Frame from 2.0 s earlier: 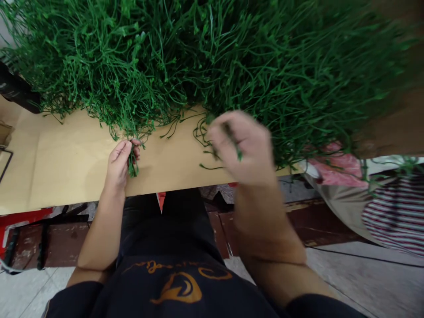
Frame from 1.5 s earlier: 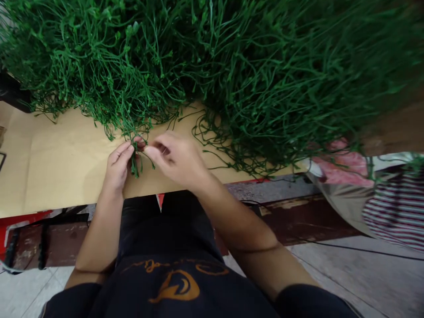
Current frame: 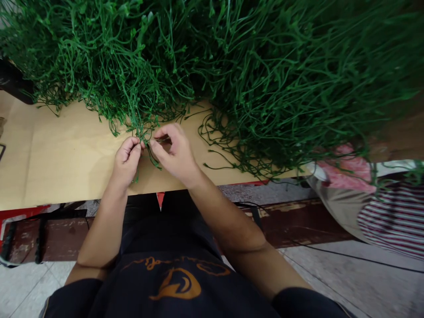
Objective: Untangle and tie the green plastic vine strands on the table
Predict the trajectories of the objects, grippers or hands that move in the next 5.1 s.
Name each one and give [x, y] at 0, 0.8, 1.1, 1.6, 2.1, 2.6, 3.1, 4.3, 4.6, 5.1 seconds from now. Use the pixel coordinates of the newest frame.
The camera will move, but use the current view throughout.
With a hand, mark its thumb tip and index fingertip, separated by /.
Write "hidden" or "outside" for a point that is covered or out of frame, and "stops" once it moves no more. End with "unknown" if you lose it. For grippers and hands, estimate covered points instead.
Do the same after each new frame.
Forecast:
green plastic sprig: hidden hidden [160, 160] [156, 158] [157, 156] [181, 206] [230, 121] hidden hidden hidden
left hand: [143, 144]/[142, 149] [144, 148]/[142, 156] [153, 144]/[145, 157] [143, 139]/[140, 153] [149, 143]/[142, 157] [143, 135]/[140, 151] [150, 145]/[158, 144] [154, 148]/[158, 148] stops
right hand: [152, 142]/[155, 143] [149, 149]/[154, 155] [155, 154]/[154, 159] [153, 182]/[156, 186] [144, 154]/[151, 158] [168, 179]/[170, 187] [179, 134]/[182, 139] [154, 155]/[158, 161] [151, 151]/[162, 155] [156, 153]/[156, 152]

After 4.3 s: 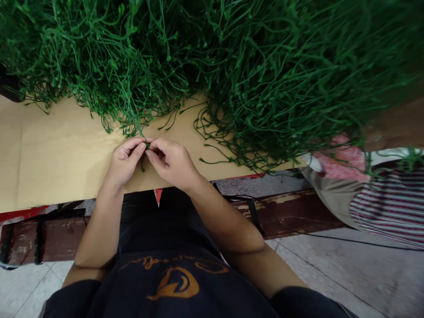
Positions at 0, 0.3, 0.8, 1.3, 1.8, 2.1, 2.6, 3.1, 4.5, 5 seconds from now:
green plastic vine stem with sprigs: [144, 143] [144, 142] [145, 142] [146, 142] [146, 140] [137, 136] [149, 145] [160, 139] [165, 129] [179, 129]
green plastic sprig: hidden hidden hidden hidden [152, 161] [146, 175] hidden hidden hidden hidden
left hand: [147, 144]/[151, 144] [149, 145]/[152, 144] [149, 145]/[150, 146] [151, 146]/[149, 143] [154, 145]/[148, 149] [144, 136]/[140, 146] [154, 143]/[158, 148] [162, 142]/[167, 139] [167, 157]/[171, 160] [178, 144]/[173, 135]
right hand: [147, 152]/[152, 158] [144, 148]/[156, 151] [150, 150]/[150, 149] [150, 151]/[152, 149] [151, 151]/[155, 161] [144, 174]/[152, 185] [302, 62]/[322, 28] [158, 152]/[155, 155] [170, 134]/[171, 142] [197, 142]/[194, 159]

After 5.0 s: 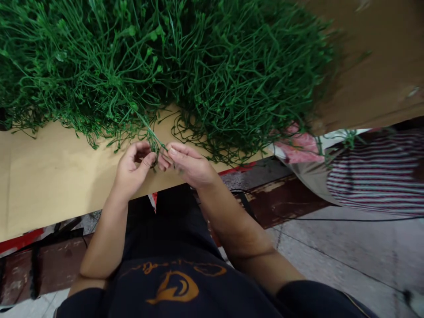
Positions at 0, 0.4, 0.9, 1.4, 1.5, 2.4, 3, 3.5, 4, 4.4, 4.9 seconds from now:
green plastic vine stem with sprigs: [155, 141] [149, 144] [143, 151] [147, 151] [147, 150] [149, 149] [152, 147] [153, 148] [157, 145] [155, 144] [149, 138]
green plastic sprig: hidden hidden hidden hidden hidden hidden hidden hidden hidden [159, 164] [189, 179]
left hand: [157, 153]/[153, 146] [154, 158]/[149, 164] [153, 169]/[147, 177] [137, 149]/[139, 150] [137, 148]/[141, 153] [144, 151]/[146, 151] [156, 160]/[148, 164] [146, 158]/[150, 163] [139, 157]/[140, 167] [152, 150]/[149, 159] [199, 161]/[193, 177]
right hand: [168, 151]/[171, 165] [167, 145]/[176, 160] [150, 155]/[155, 160] [153, 156]/[157, 159] [152, 155]/[157, 158] [148, 154]/[154, 156] [145, 160]/[155, 155] [151, 139]/[156, 150] [158, 135]/[164, 144] [154, 142]/[157, 150] [155, 135]/[153, 151]

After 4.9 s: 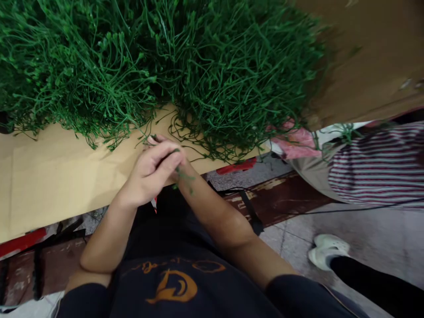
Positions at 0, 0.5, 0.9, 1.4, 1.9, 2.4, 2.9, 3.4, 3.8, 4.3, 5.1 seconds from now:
green plastic vine stem with sprigs: [145, 137] [144, 142] [142, 146] [147, 145] [153, 144] [148, 144] [139, 143] [132, 134] [136, 136] [141, 138] hidden
green plastic sprig: hidden hidden hidden hidden hidden hidden [148, 164] [162, 166] [165, 158] [161, 156] [156, 150]
left hand: [189, 156]/[186, 172] [185, 128]/[187, 124] [136, 138]/[137, 140] [151, 138]/[150, 143] [156, 140]/[154, 143] [152, 139]/[149, 149] [146, 144]/[148, 150] [143, 136]/[143, 143] [150, 137]/[150, 143] [155, 141]/[156, 147] [155, 140]/[157, 141]
right hand: [152, 134]/[150, 149] [144, 137]/[147, 145] [144, 147]/[145, 153] [149, 162]/[150, 158] [155, 150]/[157, 154] [150, 160]/[155, 167] [151, 166]/[158, 173] [165, 164]/[166, 173] [162, 151]/[164, 159] [163, 150]/[178, 160] [157, 145]/[157, 149]

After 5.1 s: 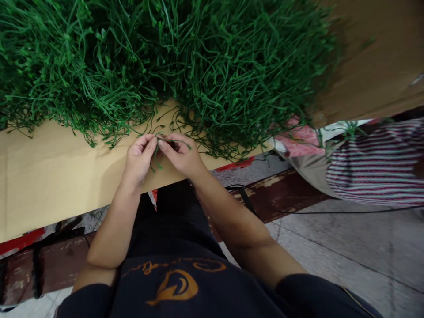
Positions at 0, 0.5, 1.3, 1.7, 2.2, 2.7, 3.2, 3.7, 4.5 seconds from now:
green plastic sprig: [158, 148] [166, 151] [168, 145] [167, 146] [170, 150] [169, 147] [169, 167] [156, 170] [135, 174]
left hand: [157, 138]/[159, 139] [172, 146]/[169, 153] [166, 146]/[167, 148] [170, 146]/[171, 144] [166, 151]/[166, 162] [164, 146]/[165, 160] [163, 167]/[161, 181] [183, 220]/[176, 234] [128, 182]/[139, 189]
right hand: [159, 143]/[159, 147] [164, 139]/[171, 147] [171, 141]/[173, 150] [169, 145]/[176, 151] [186, 140]/[184, 155] [183, 139]/[180, 143] [195, 149]/[195, 159] [184, 219]/[200, 226] [228, 188]/[231, 199]

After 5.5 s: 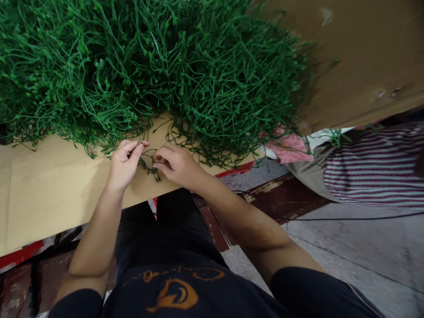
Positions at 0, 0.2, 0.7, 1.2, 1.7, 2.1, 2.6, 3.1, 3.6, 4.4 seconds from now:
green plastic sprig: [150, 163] [151, 162] [156, 156] [150, 159] [155, 155] [143, 159] [140, 161] [148, 163] [133, 172] [132, 172]
left hand: [145, 145]/[148, 144] [146, 147]/[150, 146] [140, 146]/[150, 145] [137, 147]/[147, 146] [158, 163]/[161, 151] [130, 150]/[130, 145] [133, 150]/[132, 148] [141, 150]/[135, 154] [131, 141]/[130, 152] [138, 145]/[136, 151]
right hand: [154, 164]/[154, 163] [149, 174]/[155, 165] [171, 158]/[171, 162] [164, 157]/[165, 162] [150, 163]/[155, 165] [258, 52]/[270, 43] [136, 168]/[140, 161] [146, 160]/[144, 164] [150, 159]/[151, 163] [130, 174]/[139, 171]

